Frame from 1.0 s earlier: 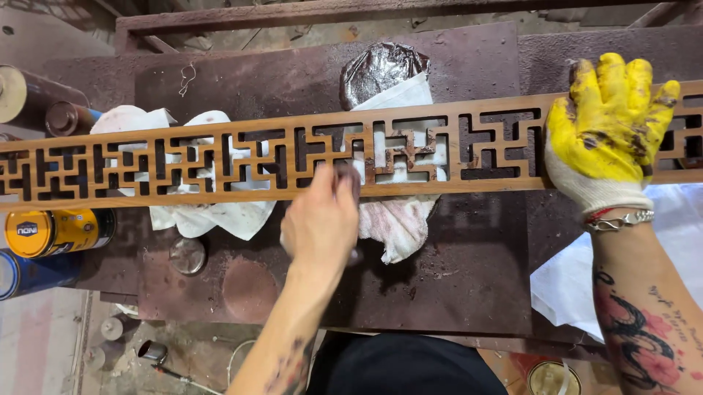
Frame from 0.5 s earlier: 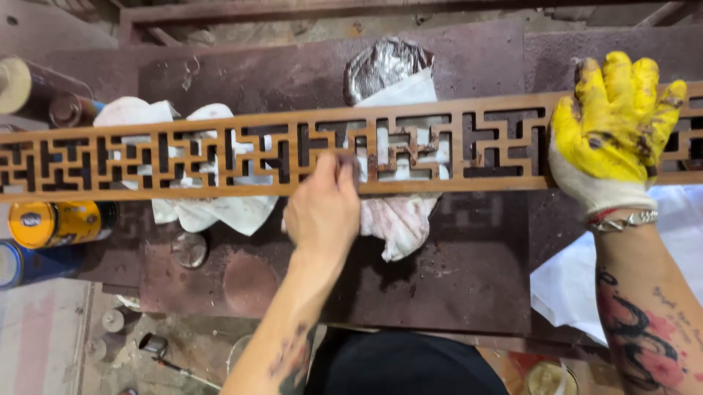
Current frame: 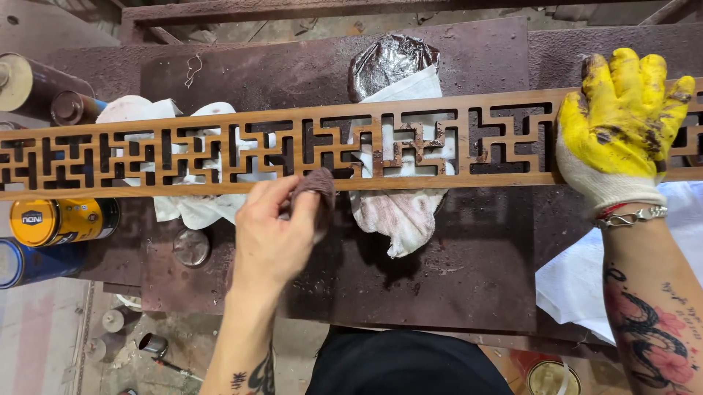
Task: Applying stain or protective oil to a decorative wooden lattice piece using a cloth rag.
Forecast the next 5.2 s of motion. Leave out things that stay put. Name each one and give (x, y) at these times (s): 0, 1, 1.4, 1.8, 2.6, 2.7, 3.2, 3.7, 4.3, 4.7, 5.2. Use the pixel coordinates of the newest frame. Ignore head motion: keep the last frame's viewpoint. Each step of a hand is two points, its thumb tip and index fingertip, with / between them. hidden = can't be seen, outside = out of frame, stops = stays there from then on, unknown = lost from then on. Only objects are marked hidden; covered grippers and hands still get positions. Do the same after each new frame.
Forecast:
stained pinkish-brown rag: (316, 195) (285, 225) (331, 171) (339, 170) (351, 166) (353, 184) (375, 161) (378, 147) (380, 152) (386, 168) (380, 174)
left hand: (309, 197)/(305, 181) (272, 200)/(285, 186) (323, 192)/(337, 173) (331, 190)/(338, 179) (343, 198)/(349, 188) (349, 204)/(358, 189) (394, 177)/(382, 166) (391, 157)/(381, 151) (396, 169)/(384, 159) (393, 180)/(388, 173) (390, 186)/(387, 171)

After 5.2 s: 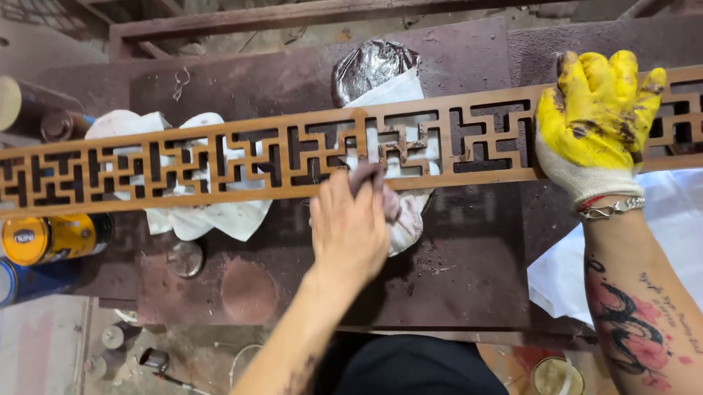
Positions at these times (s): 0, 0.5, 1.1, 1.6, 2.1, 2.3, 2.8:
stained pinkish-brown rag: (370, 181) (355, 235) (298, 258) (327, 259) (328, 267) (292, 249) (325, 202)
left hand: (380, 193)/(377, 178) (339, 245)/(344, 230) (258, 252)/(282, 243) (291, 274)/(291, 257) (318, 251)/(316, 248) (238, 237)/(248, 241) (316, 209)/(296, 171)

